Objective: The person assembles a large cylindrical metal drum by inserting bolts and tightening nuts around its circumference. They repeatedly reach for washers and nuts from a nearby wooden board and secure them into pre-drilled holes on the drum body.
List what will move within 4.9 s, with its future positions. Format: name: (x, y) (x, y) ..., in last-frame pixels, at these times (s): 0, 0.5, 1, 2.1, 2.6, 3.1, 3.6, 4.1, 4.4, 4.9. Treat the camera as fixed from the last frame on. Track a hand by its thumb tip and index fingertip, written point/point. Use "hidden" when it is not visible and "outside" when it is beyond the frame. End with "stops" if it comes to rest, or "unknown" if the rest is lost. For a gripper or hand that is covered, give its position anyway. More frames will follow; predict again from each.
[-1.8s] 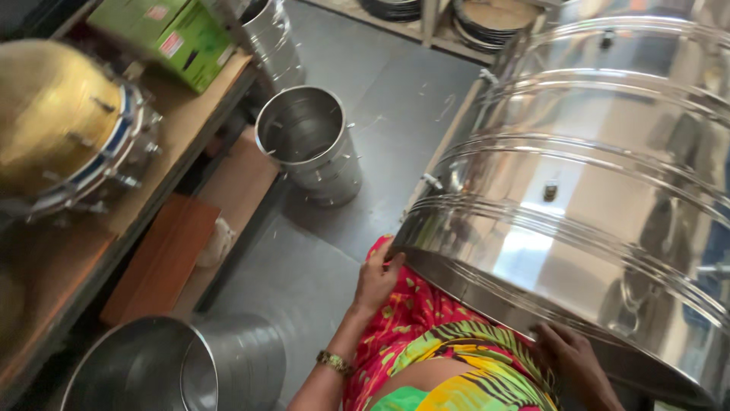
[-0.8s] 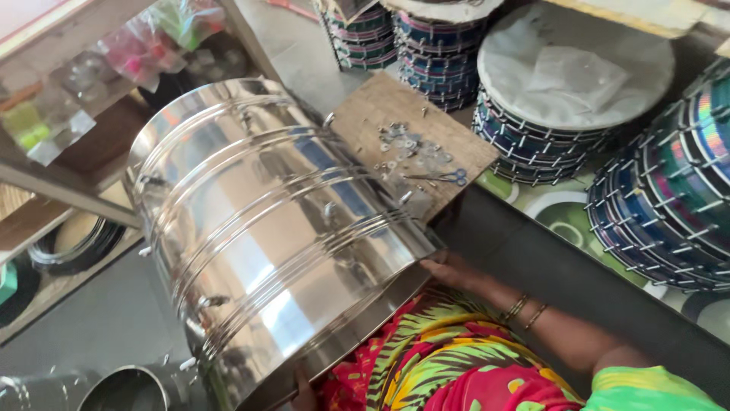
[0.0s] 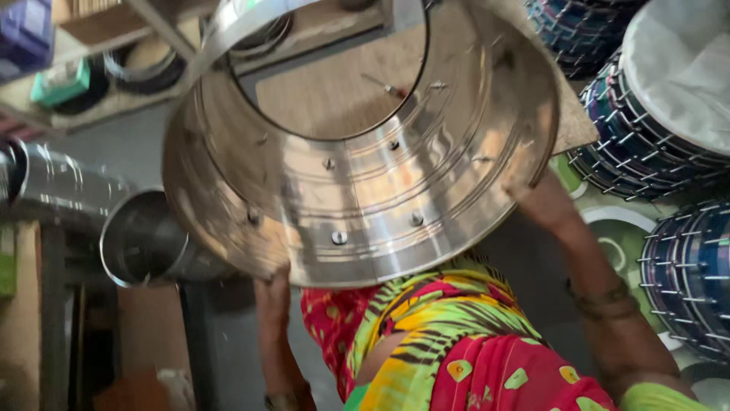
large shiny steel drum shell: (359, 131) (355, 118) (344, 107) (342, 115) (336, 135) (335, 141) (335, 142) (336, 142) (337, 142) (348, 143)
left hand: (285, 264)/(274, 251) (231, 220)/(218, 191) (215, 192)/(193, 159) (199, 193)/(151, 158) (214, 239)/(170, 200) (221, 250)/(181, 214) (220, 250)/(182, 212) (223, 250)/(181, 212) (225, 250)/(181, 210) (242, 259)/(186, 224)
right hand: (509, 185)/(516, 180) (534, 100)/(531, 65) (533, 59)/(527, 20) (522, 40)/(519, 27) (518, 122)/(518, 86) (515, 129)/(507, 105) (508, 128)/(501, 94) (512, 131)/(507, 85) (525, 131)/(522, 91) (542, 163)/(568, 104)

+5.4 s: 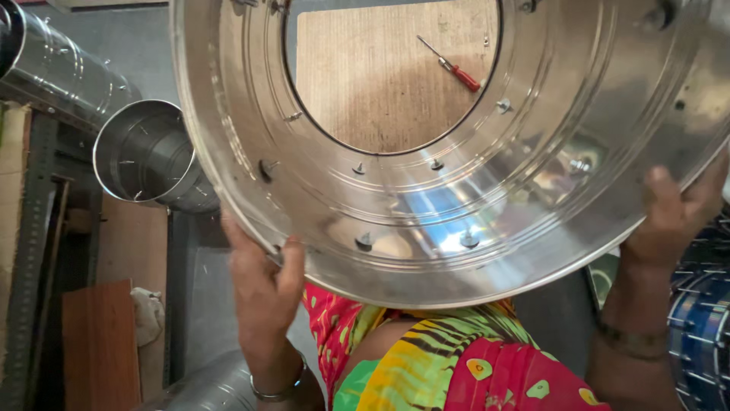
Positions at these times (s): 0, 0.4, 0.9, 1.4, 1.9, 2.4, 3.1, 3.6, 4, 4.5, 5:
large shiny steel drum shell: (433, 114) (462, 113) (487, 106) (492, 116) (422, 123) (433, 122) (420, 147) (385, 103) (394, 65) (373, 76) (331, 86)
left hand: (293, 239)/(230, 189) (274, 229)/(260, 189) (299, 155)/(307, 158) (309, 186)/(318, 193) (266, 230)/(277, 236) (224, 222)/(222, 220) (197, 242)/(218, 244) (194, 258)/(217, 262) (268, 227)/(271, 216) (312, 214)/(308, 199) (396, 217)/(395, 181)
right hand: (654, 173)/(701, 117) (682, 127)/(662, 119) (690, 136)/(705, 103) (663, 153)/(675, 135) (584, 148)/(587, 134) (556, 171)/(554, 160) (542, 226)/(531, 223) (535, 155)/(512, 155) (575, 108)/(540, 109) (553, 93)/(519, 84) (472, 135)/(463, 99)

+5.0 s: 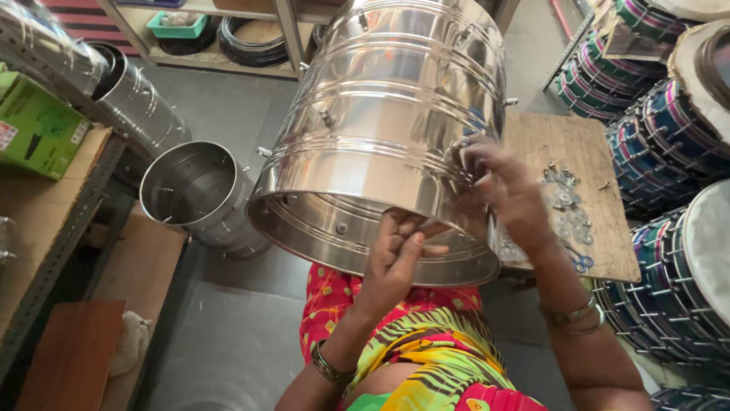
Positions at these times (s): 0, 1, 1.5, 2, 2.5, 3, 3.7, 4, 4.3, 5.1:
left hand: (420, 233)/(422, 206) (434, 185)/(435, 172) (446, 181)/(446, 161) (444, 179)/(444, 157) (448, 166)/(447, 142) (440, 182)/(439, 159) (446, 173)/(448, 159) (445, 172)/(444, 160) (439, 182)/(439, 165) (437, 185)/(434, 168)
right hand: (485, 181)/(479, 155) (463, 158)/(452, 137) (441, 146)/(446, 138) (436, 151)/(444, 138) (437, 153)/(442, 137) (449, 152)/(438, 145) (456, 154)/(436, 147) (449, 151)/(436, 145) stops

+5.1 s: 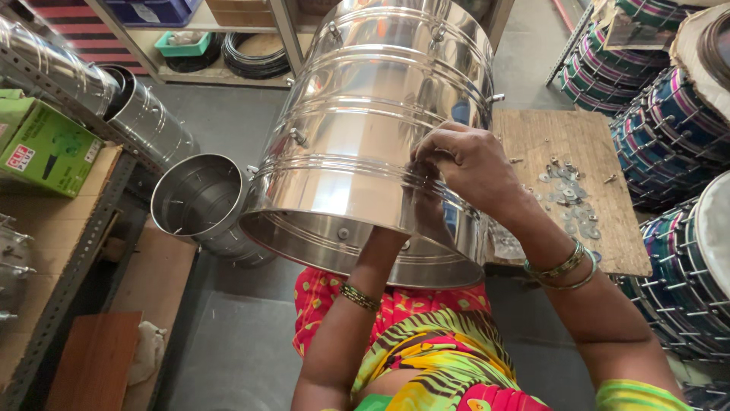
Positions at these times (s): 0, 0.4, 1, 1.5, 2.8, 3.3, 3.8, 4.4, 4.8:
large shiny steel drum shell: (372, 135) (372, 134) (373, 136) (373, 135) (373, 137) (373, 135) (373, 135) (392, 143) (400, 152)
left hand: (432, 188)/(428, 171) (423, 185)/(423, 169) (427, 187)/(425, 170) (421, 185)/(419, 167) (421, 187)/(419, 167) (420, 185)/(418, 164) (428, 192)/(422, 161) (442, 196)/(442, 175) (439, 228)/(438, 209)
right hand: (431, 158)/(420, 152) (433, 157)/(420, 153) (433, 158)/(419, 154) (433, 159)/(420, 155) (431, 159)/(420, 154) (433, 158)/(423, 151) (410, 239)/(405, 153) (477, 221)/(439, 179) (491, 263)/(471, 196)

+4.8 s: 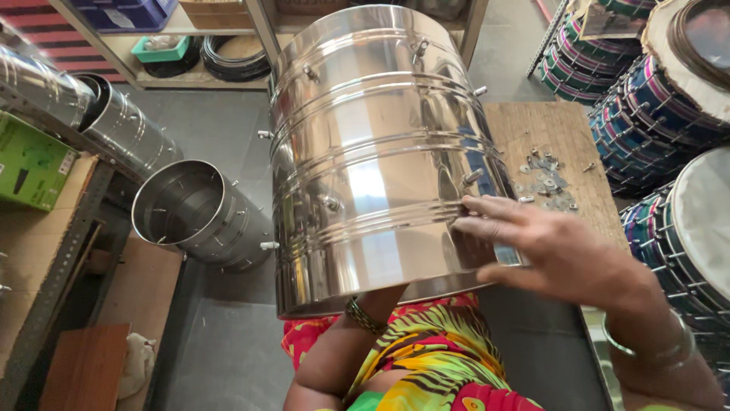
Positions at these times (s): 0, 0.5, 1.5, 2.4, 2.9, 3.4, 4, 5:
right hand: (480, 270)/(457, 204) (461, 173)/(468, 167) (466, 181)/(463, 175) stops

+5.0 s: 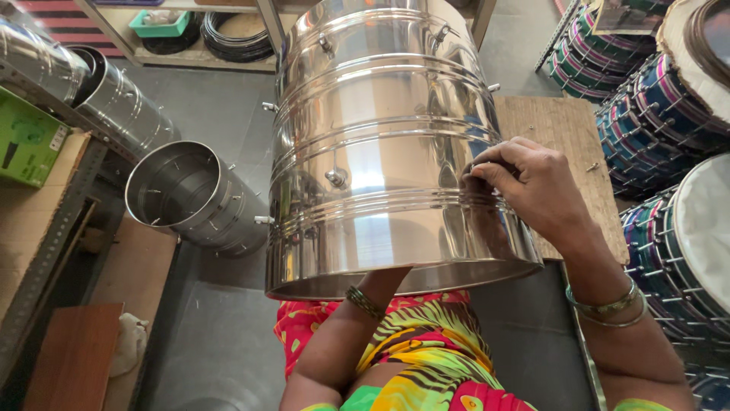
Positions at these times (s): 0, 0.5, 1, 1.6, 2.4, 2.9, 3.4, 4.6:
large shiny steel drum shell: (388, 146) (401, 139) (391, 145) (406, 160) (395, 165) (396, 161) (396, 144) (396, 144)
left hand: (440, 215)/(441, 204) (402, 217)/(403, 209) (379, 246)/(381, 242) (357, 275)/(359, 274) (352, 305)/(355, 304) (355, 307)/(357, 307) (367, 292)/(374, 297) (377, 286)/(387, 287)
right hand: (479, 167)/(480, 161) (550, 159)/(544, 149) (591, 208)/(591, 210) (559, 198)/(560, 196) (552, 205)/(560, 197) (553, 203)/(561, 199) (575, 178)/(571, 173) (574, 226)/(576, 223)

